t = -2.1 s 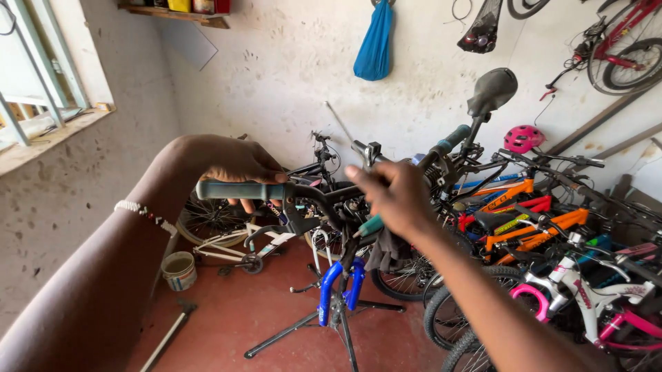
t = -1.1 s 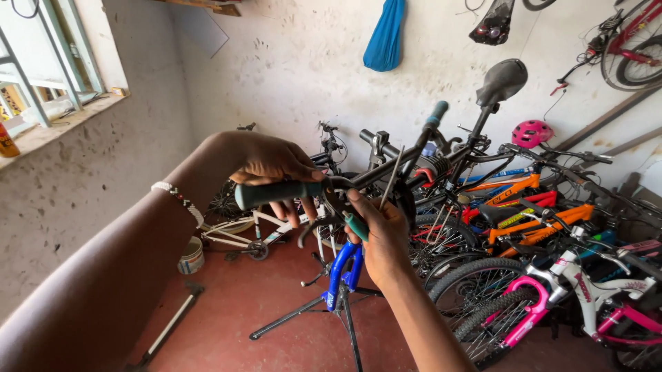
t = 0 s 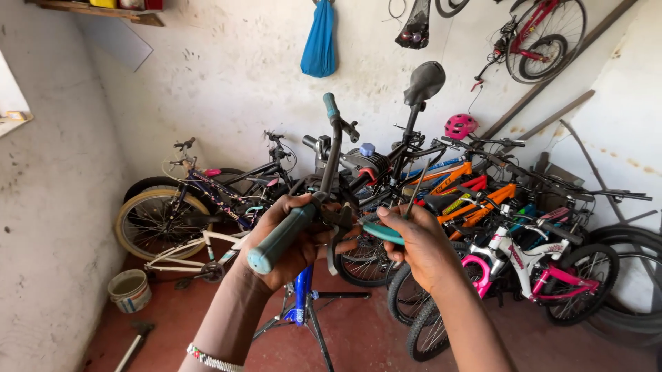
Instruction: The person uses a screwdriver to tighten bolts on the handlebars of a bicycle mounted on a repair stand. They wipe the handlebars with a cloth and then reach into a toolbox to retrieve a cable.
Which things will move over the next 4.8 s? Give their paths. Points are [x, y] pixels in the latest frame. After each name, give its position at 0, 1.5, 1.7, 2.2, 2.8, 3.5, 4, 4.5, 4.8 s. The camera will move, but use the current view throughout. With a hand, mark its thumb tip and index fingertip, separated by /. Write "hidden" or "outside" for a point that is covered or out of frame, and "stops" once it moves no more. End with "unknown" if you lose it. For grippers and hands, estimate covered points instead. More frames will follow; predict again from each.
teal T-handle hex screwdriver: [391, 232] [370, 165] [359, 169] [365, 167] [378, 185] [367, 193] [362, 192] [373, 187] [380, 186]
left hand: [311, 194]/[339, 204] [338, 199]/[349, 200] [338, 200]/[351, 201] [339, 200]/[353, 202] [339, 199]/[348, 205] [327, 200]/[339, 204] [331, 202]/[342, 204] [336, 206]/[338, 212] [341, 219]/[343, 215]
right hand: [378, 210]/[384, 218] [366, 178]/[360, 151] [360, 180]/[349, 156] [365, 181]/[353, 151] [380, 182]/[382, 185] [372, 180]/[355, 176] [375, 180]/[362, 184] [386, 173]/[373, 181] [392, 168]/[375, 180]

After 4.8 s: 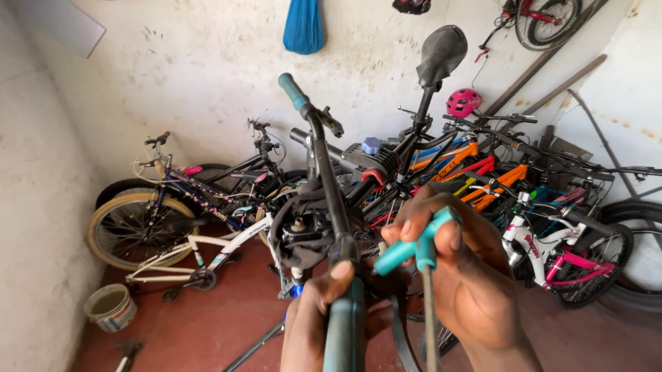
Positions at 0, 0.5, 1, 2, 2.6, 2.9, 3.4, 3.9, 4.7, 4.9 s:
teal T-handle hex screwdriver: [425, 259] [420, 236] [412, 233] [417, 230] [429, 221] [444, 262] [445, 322] outside [446, 346] [442, 366]
black handlebar with blue-grey grips: [329, 184] [332, 187] [335, 189] [331, 184] [336, 194] [336, 206] [334, 218] [335, 218] [334, 212] [334, 208]
left hand: [351, 294]/[353, 280] [334, 228]/[343, 220] [328, 228]/[345, 222] [361, 273]/[387, 263] [357, 267]/[376, 276] [350, 273]/[363, 277] [345, 274]/[359, 271] [354, 270]/[374, 271] [349, 262]/[367, 262] [347, 257]/[368, 257]
right hand: [450, 229]/[410, 240] [458, 226]/[422, 236] [452, 226]/[417, 235] [459, 239]/[425, 240] [413, 219]/[449, 246] [390, 265]/[414, 214] [446, 263]/[404, 236] [421, 259]/[449, 323] [420, 235]/[462, 304] [405, 227]/[469, 286]

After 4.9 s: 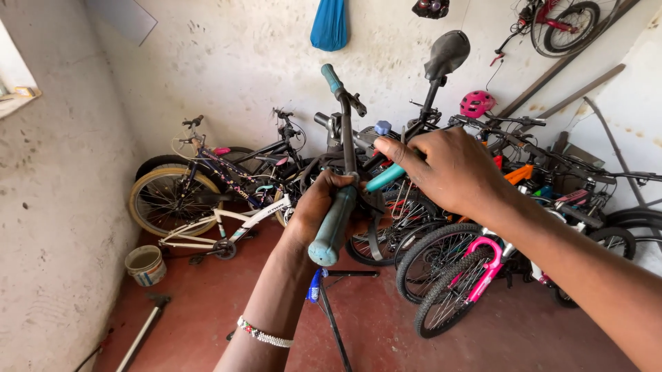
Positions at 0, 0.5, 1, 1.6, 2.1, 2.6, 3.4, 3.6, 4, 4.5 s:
teal T-handle hex screwdriver: [391, 174] [399, 151] [390, 144] [392, 159] [371, 171] [317, 145] [228, 81] stops
black handlebar with blue-grey grips: [349, 147] [350, 147] [349, 147] [350, 147] [349, 145] [337, 157] [327, 151] [322, 150] [314, 156] [316, 156]
left hand: [355, 178]/[369, 182] [361, 178]/[374, 186] [358, 175]/[377, 185] [353, 176]/[370, 182] [342, 179]/[382, 187] [280, 162]/[305, 181] [224, 207]/[212, 151] [196, 168]/[201, 121] [183, 129]/[187, 136] [221, 177]/[212, 115]
right hand: [387, 139]/[424, 182] [396, 165]/[381, 150] [381, 156]/[379, 147] [380, 135]/[375, 120] [350, 171]/[368, 158] [278, 107]/[312, 151] [424, 157]/[418, 104] [424, 160]/[421, 109] [431, 151]/[428, 146] [428, 187]/[415, 139]

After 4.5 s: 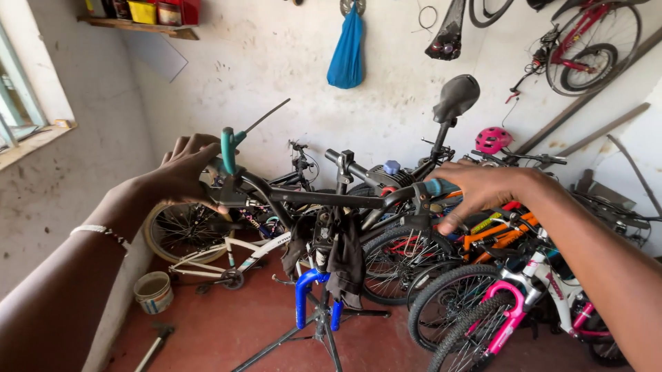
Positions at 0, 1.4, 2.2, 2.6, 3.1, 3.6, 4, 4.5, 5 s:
teal T-handle hex screwdriver: [237, 138] [252, 149] [266, 146] [280, 143] [271, 144] [272, 145] [342, 141] [463, 163] [445, 158]
black handlebar with blue-grey grips: [326, 198] [333, 197] [331, 194] [335, 194] [332, 195] [336, 193] [339, 194] [336, 192] [323, 195]
left hand: [231, 217]/[227, 155] [269, 138]/[281, 155] [253, 106]/[261, 130] [277, 103]/[270, 132] [261, 136]/[268, 133] [256, 149]/[263, 139] [320, 142]/[327, 134] [417, 173]/[421, 174] [415, 185]/[413, 175]
right hand: [441, 237]/[427, 183] [425, 199]/[438, 191] [427, 202]/[438, 193] [429, 202]/[440, 172] [429, 202]/[439, 172] [431, 205]/[438, 195] [425, 210]/[437, 194] [432, 169]/[433, 167] [425, 177]/[417, 159]

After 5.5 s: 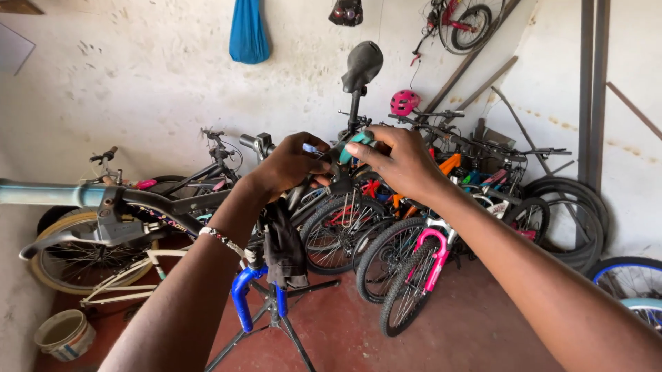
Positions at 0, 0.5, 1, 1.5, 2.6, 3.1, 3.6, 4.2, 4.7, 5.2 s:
teal T-handle hex screwdriver: [357, 143] [358, 144] [359, 142] [357, 141] [355, 151] [353, 148] [326, 152] [343, 168] [351, 144] [358, 158]
black handlebar with blue-grey grips: [222, 200] [223, 201] [225, 201] [231, 197] [235, 195] stops
left hand: [330, 168]/[328, 152] [334, 169]/[327, 151] [335, 173]/[327, 154] [334, 173]/[328, 153] [329, 196]/[333, 163] [324, 197]/[339, 161] [324, 195]/[334, 175] [323, 196]/[340, 159] [317, 196]/[339, 157] [314, 201]/[335, 159]
right hand: [356, 141]/[353, 144] [351, 145]/[353, 152] [349, 144]/[359, 158] [344, 148]/[353, 160] [330, 155]/[345, 150] [338, 156]/[343, 143] [326, 160]/[319, 150] [331, 134]/[328, 125] [350, 168]/[344, 136] [340, 162]/[363, 161]

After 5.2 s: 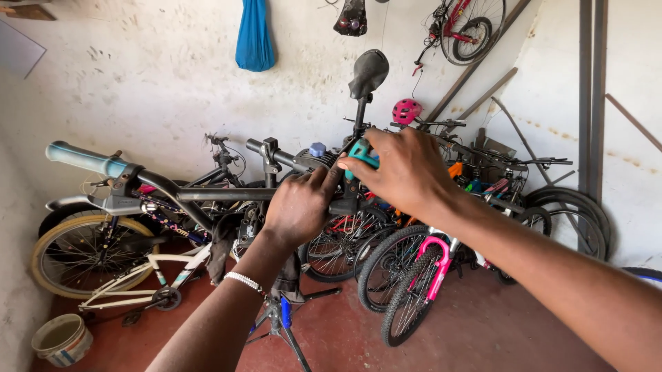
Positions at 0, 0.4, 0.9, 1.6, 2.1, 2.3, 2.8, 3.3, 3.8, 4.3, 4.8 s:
teal T-handle hex screwdriver: [365, 157] [375, 164] [361, 173] [335, 166] [337, 162] [336, 160] [329, 133] [314, 161] stops
dark grey cloth: [290, 275] [290, 275] [290, 275] [290, 275] [290, 275] [290, 275] [290, 275] [290, 275] [288, 236] [322, 231] [317, 219]
left hand: [320, 200]/[342, 159] [334, 207]/[346, 155] [340, 196]/[344, 155] [337, 204]/[342, 171] [278, 199]/[306, 189] [298, 201]/[322, 185] [332, 203]/[339, 175] [298, 239]/[291, 204] [311, 231]/[291, 214] [313, 222]/[302, 210] [322, 211]/[307, 215]
right hand: [348, 161]/[370, 161] [394, 166]/[392, 198] [364, 198]/[361, 218] [293, 153]/[259, 182] [313, 158]/[288, 175] [321, 163]/[298, 175] [314, 149]/[289, 161] [326, 180]/[317, 173] [323, 181]/[314, 186] [324, 181]/[318, 184] [324, 179]/[318, 182]

